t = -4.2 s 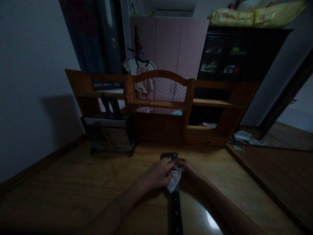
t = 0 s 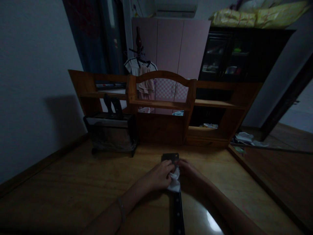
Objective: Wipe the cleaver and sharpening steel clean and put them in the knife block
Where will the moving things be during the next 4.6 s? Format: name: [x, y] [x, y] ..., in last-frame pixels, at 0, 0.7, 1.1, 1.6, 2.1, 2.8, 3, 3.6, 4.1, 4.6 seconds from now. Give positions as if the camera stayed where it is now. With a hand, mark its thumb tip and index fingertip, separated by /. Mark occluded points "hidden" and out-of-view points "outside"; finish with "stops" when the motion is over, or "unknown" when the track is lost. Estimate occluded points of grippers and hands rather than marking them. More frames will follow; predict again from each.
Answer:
white wet wipe: [174, 181] [174, 181] [174, 180] [176, 177] [173, 166] [174, 165] [173, 164] stops
left hand: [168, 177]/[173, 175] [169, 176]/[175, 174] [169, 176]/[174, 174] [170, 173]/[175, 170] [169, 168]/[176, 162] [169, 164]/[172, 164] [168, 165]/[173, 159] [164, 165]/[167, 161] [164, 166]/[168, 162] [165, 168]/[169, 163]

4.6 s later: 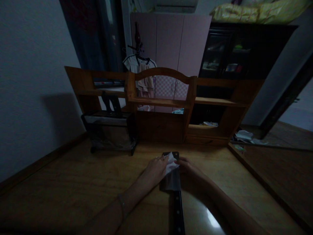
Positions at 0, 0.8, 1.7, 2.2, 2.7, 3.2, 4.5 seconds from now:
left hand: [165, 166]/[169, 161] [164, 166]/[169, 161] [164, 166]/[168, 162] [164, 165]/[169, 161] [168, 162]/[168, 159] [169, 166]/[175, 161] [169, 166]/[176, 159]

